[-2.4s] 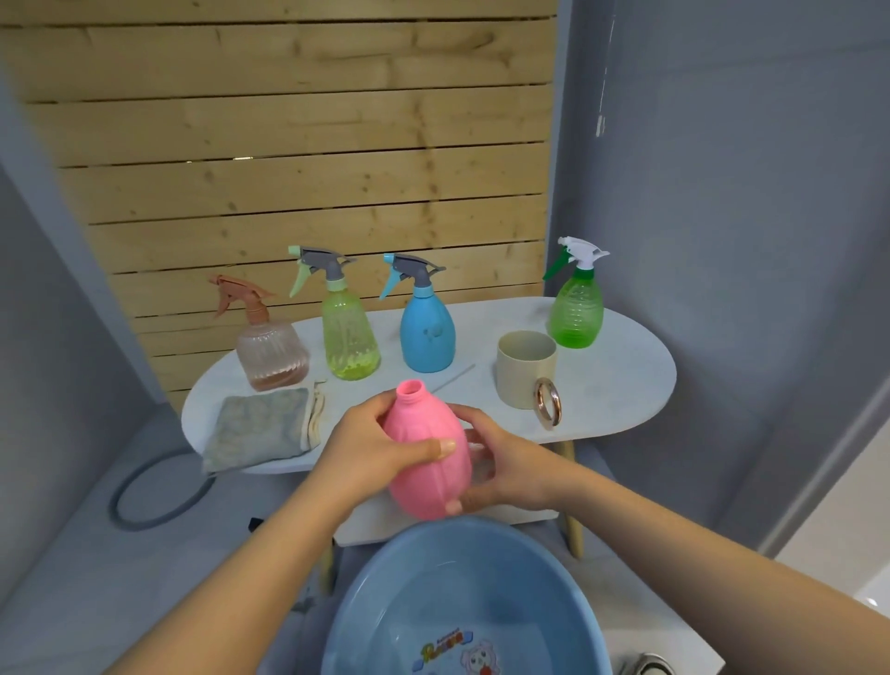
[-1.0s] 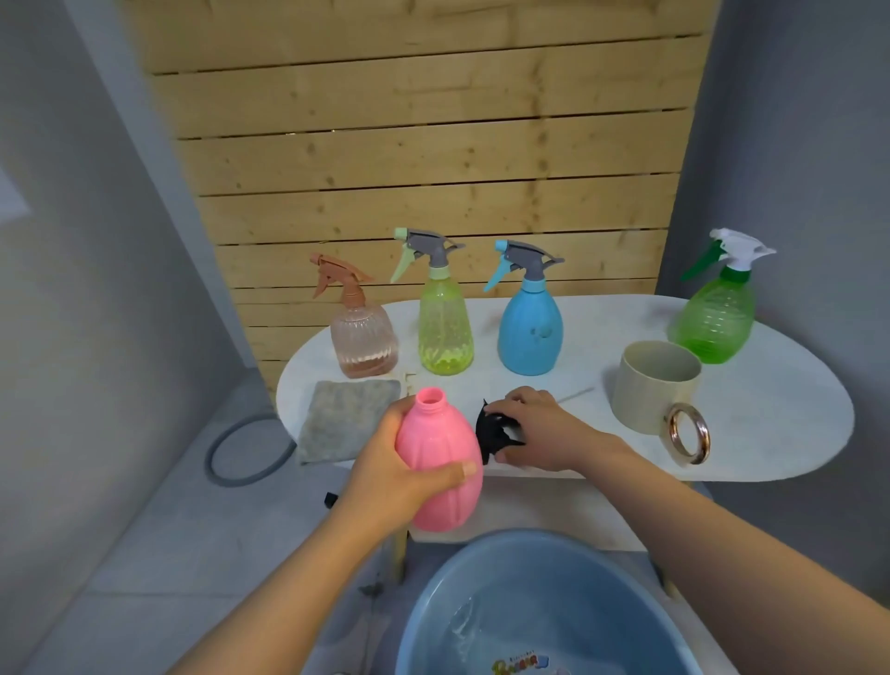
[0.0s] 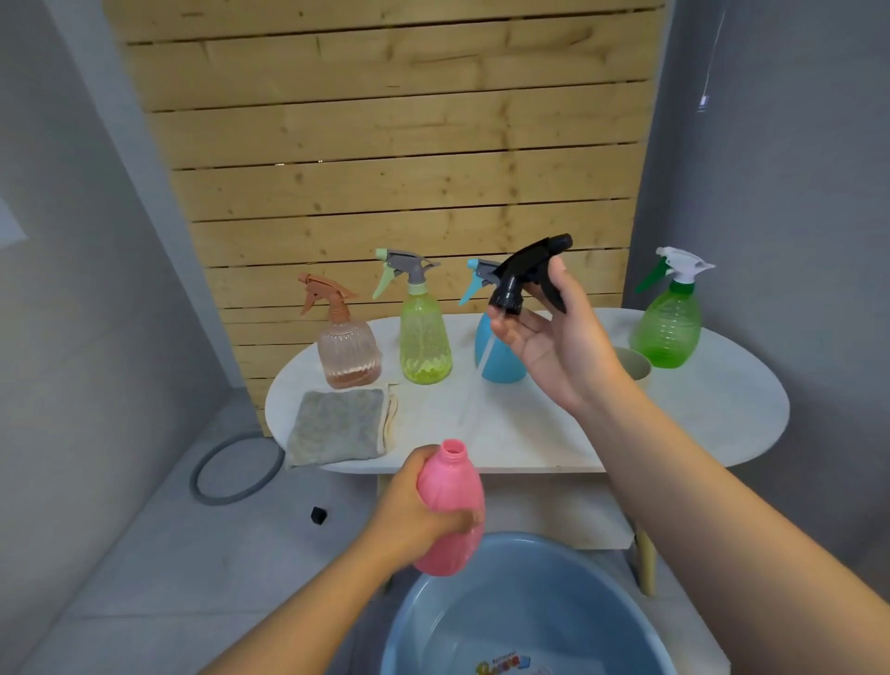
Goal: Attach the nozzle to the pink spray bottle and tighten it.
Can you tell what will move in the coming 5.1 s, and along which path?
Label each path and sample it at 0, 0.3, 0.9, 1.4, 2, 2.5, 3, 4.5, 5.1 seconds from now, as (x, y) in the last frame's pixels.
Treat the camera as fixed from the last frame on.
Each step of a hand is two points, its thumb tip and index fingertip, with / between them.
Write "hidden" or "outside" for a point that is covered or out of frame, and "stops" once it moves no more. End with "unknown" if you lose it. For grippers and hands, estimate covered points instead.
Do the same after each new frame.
pink spray bottle: (449, 508) (458, 494) (469, 412) (478, 400) stops
black spray nozzle: (530, 271) (494, 318) (475, 334) (479, 335) (463, 323) (472, 322) (478, 319) (459, 337) (463, 330)
left hand: (481, 517)/(455, 449) (490, 496)/(461, 432) (497, 398)/(461, 357) (506, 393)/(470, 351) (512, 389)/(474, 356) (511, 392)/(470, 356) (512, 389)/(470, 356) (498, 399)/(479, 361) (513, 400)/(475, 368)
right hand: (544, 266)/(507, 279) (498, 314)/(473, 320) (470, 355)/(463, 325) (496, 350)/(482, 330) (459, 354)/(474, 344) (468, 351)/(467, 337) (468, 353)/(461, 342) (459, 356)/(452, 341) (465, 354)/(467, 338)

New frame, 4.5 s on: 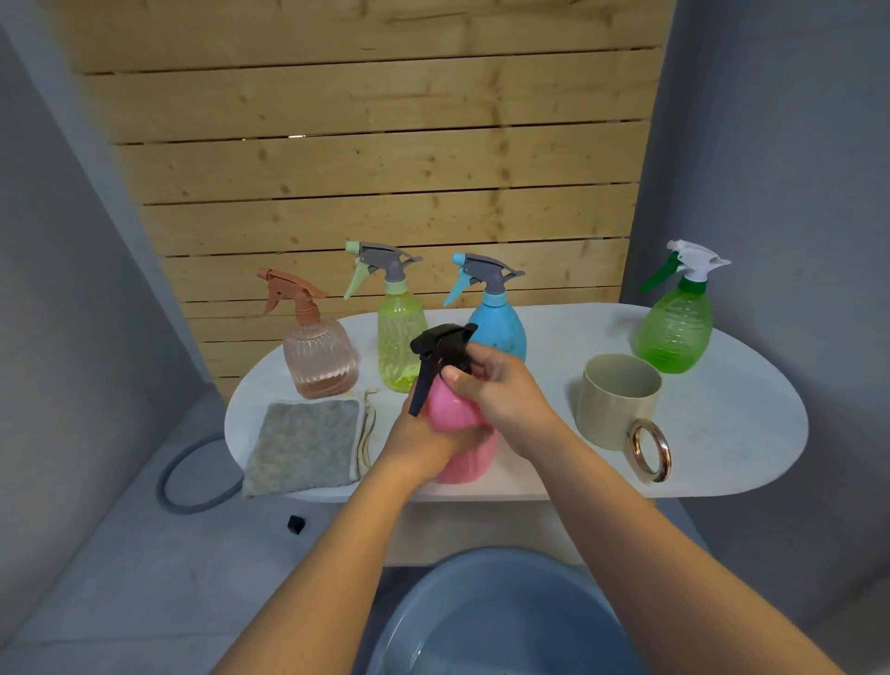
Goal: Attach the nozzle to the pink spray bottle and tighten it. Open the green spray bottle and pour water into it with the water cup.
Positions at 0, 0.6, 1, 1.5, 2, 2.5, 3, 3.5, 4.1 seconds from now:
pink spray bottle: (459, 425) (463, 420) (549, 351) (588, 311) (584, 337) stops
black spray nozzle: (441, 352) (446, 344) (551, 242) (590, 235) (582, 265) stops
green ribbed spray bottle: (676, 330) (676, 330) (676, 330) (676, 330) (676, 330) (657, 337) (661, 344) (662, 327) (552, 506)
white and green spray nozzle: (693, 260) (693, 260) (693, 260) (693, 260) (693, 260) (694, 260) (700, 264) (749, 191) (478, 436)
left hand: (488, 421)/(465, 376) (504, 422)/(461, 385) (590, 362)/(552, 293) (616, 313)/(594, 273) (603, 326)/(572, 293) (647, 302)/(637, 293) (672, 282)/(667, 276) (698, 196)/(704, 213) (472, 414)/(470, 424)
right hand: (441, 371)/(434, 352) (448, 369)/(451, 348) (547, 283)/(543, 289) (594, 254)/(590, 257) (596, 288)/(597, 292) (675, 326)/(697, 317) (663, 314)/(683, 303) (696, 283)/(735, 254) (513, 505)/(522, 431)

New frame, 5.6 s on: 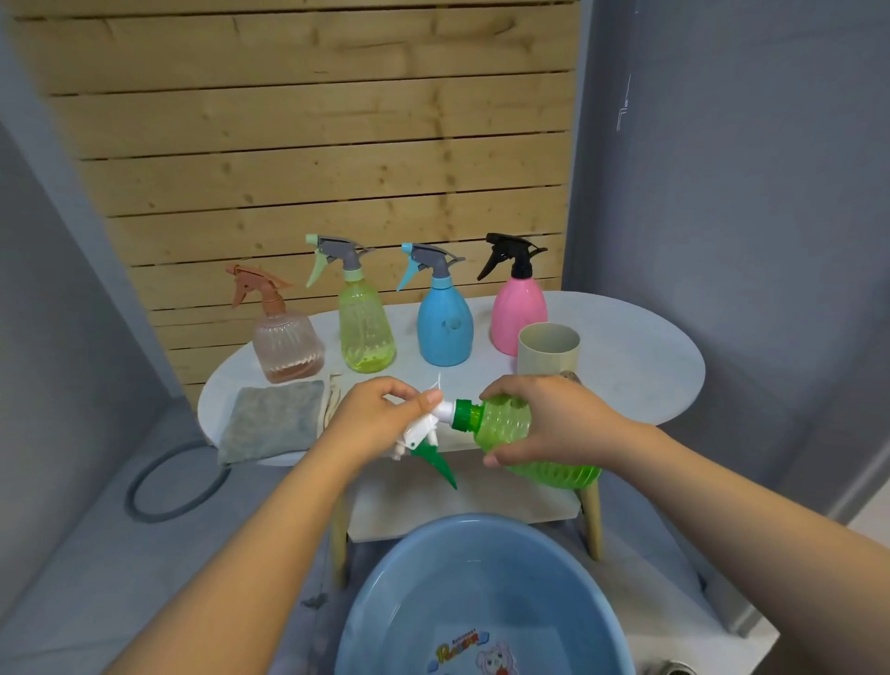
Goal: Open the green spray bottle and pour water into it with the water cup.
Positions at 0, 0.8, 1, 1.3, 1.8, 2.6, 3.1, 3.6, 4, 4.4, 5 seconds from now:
green ribbed spray bottle: (535, 443) (558, 447) (549, 451) (529, 434) (492, 412) (475, 437) (429, 584) (441, 651) (433, 665) (426, 665) (422, 648)
white and green spray nozzle: (431, 425) (392, 419) (404, 400) (417, 402) (401, 402) stops
beige cup with copper handle: (547, 353) (547, 353) (547, 353) (547, 353) (547, 353) (529, 370) (503, 546) (493, 609) (502, 617) (501, 658) (475, 634)
left hand: (440, 387)/(425, 403) (378, 395)/(374, 404) (397, 390)/(375, 385) (411, 382)/(412, 361) (516, 414)/(485, 368) (502, 444)/(465, 388) (457, 602)/(428, 532) (474, 645)/(435, 621) outside/(426, 640) outside/(418, 642) (451, 664)/(414, 626)
right hand: (476, 454)/(478, 389) (501, 434)/(518, 386) (494, 436)/(511, 390) (483, 398)/(504, 375) (525, 353)/(527, 350) (566, 371)/(570, 398) (539, 506)/(557, 545) (510, 578)/(537, 610) (510, 624)/(523, 641) (521, 656)/(517, 670) (509, 627)/(531, 640)

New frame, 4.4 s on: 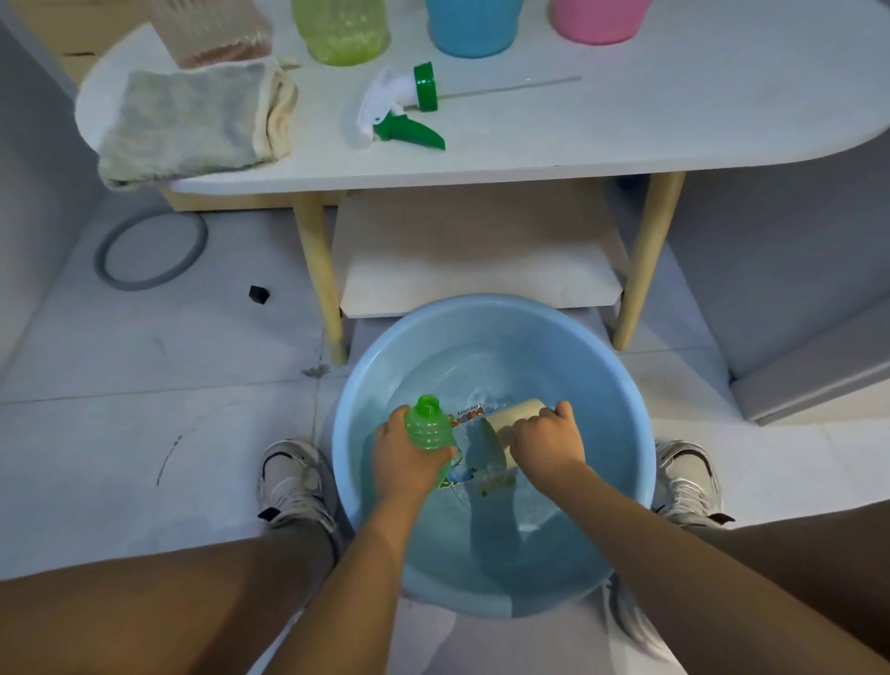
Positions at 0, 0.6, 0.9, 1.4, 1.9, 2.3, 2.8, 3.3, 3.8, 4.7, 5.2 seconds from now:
green ribbed spray bottle: (430, 436) (426, 421) (438, 410) (451, 387) (454, 388) stops
beige cup with copper handle: (510, 433) (485, 412) (486, 366) (499, 337) (504, 333) (507, 327) (509, 327) (506, 325) (504, 324) (499, 316) (493, 318)
left hand: (457, 451)/(421, 415) (457, 436)/(418, 400) (465, 426)/(428, 385) (476, 406)/(435, 353) (479, 406)/(440, 355) (480, 404)/(442, 357) (483, 405)/(451, 363) stops
right hand: (532, 432)/(528, 445) (523, 408)/(549, 422) (519, 370)/(552, 390) (531, 338)/(565, 374) (532, 333)/(560, 365) (535, 328)/(560, 363) (533, 329)/(558, 361) (528, 328)/(551, 356) (527, 326)/(550, 356) (523, 323)/(544, 352) (515, 327)/(534, 348)

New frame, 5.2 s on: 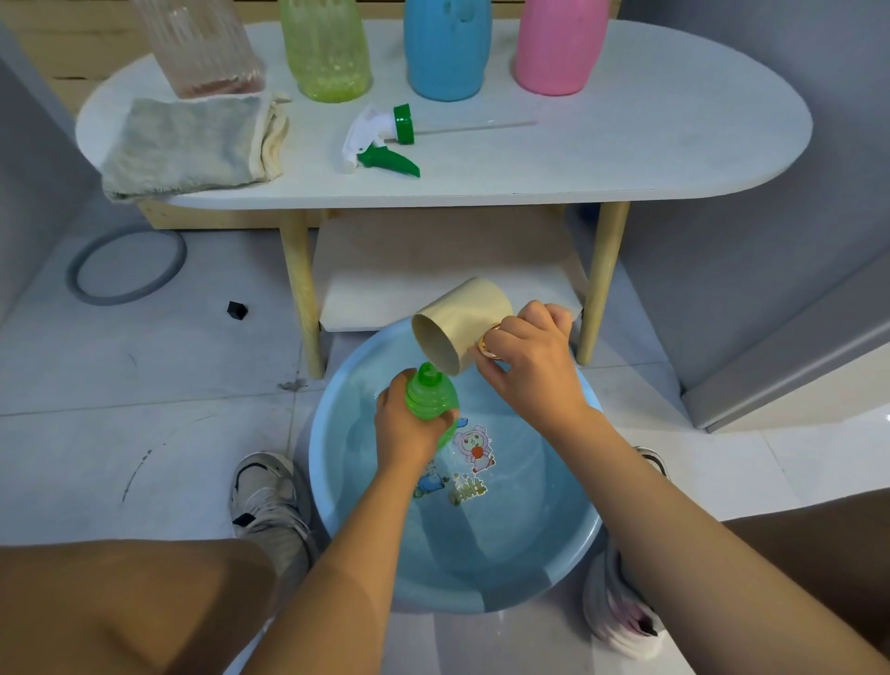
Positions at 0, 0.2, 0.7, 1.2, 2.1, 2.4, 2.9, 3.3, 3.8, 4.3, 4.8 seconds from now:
green ribbed spray bottle: (431, 398) (431, 397) (431, 397) (429, 398) (385, 404) (389, 403) (418, 403) (425, 401) stops
beige cup with copper handle: (462, 324) (458, 324) (458, 316) (490, 361) (469, 439) (471, 422) (467, 346) (464, 342) (466, 332) (465, 329) (461, 327)
left hand: (455, 408)/(421, 373) (454, 407)/(420, 371) (453, 406)/(418, 372) (454, 399)/(415, 373) (420, 403)/(381, 377) (421, 404)/(381, 376) (445, 412)/(412, 379) (451, 408)/(417, 375) stops
right hand: (482, 333)/(499, 352) (484, 332)/(500, 354) (488, 327)/(499, 350) (517, 351)/(533, 379) (494, 432)/(505, 449) (503, 426)/(520, 431) (500, 352)/(529, 378) (490, 348)/(511, 376) (490, 339)/(510, 364) stops

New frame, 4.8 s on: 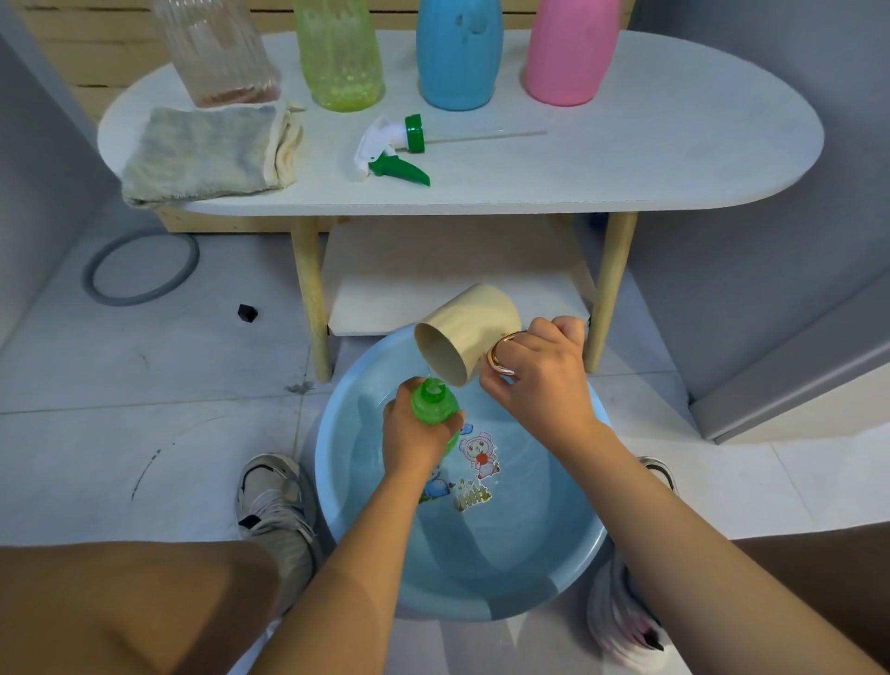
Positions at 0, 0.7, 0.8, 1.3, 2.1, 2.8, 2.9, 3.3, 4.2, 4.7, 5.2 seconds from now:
green ribbed spray bottle: (435, 406) (433, 407) (434, 408) (433, 407) (415, 409) (417, 409) (420, 409) (426, 407) stops
beige cup with copper handle: (467, 334) (460, 333) (460, 332) (459, 331) (503, 448) (483, 385) (480, 374) (464, 360) (467, 347) (464, 345) (460, 344)
right hand: (494, 340)/(514, 370) (490, 343)/(506, 371) (492, 344)/(507, 371) (493, 342)/(507, 371) (519, 446)/(513, 456) (523, 391)/(539, 401) (519, 382)/(541, 397) (497, 363)/(519, 390) (493, 351)/(510, 376) (490, 349)/(506, 373) (485, 352)/(503, 374)

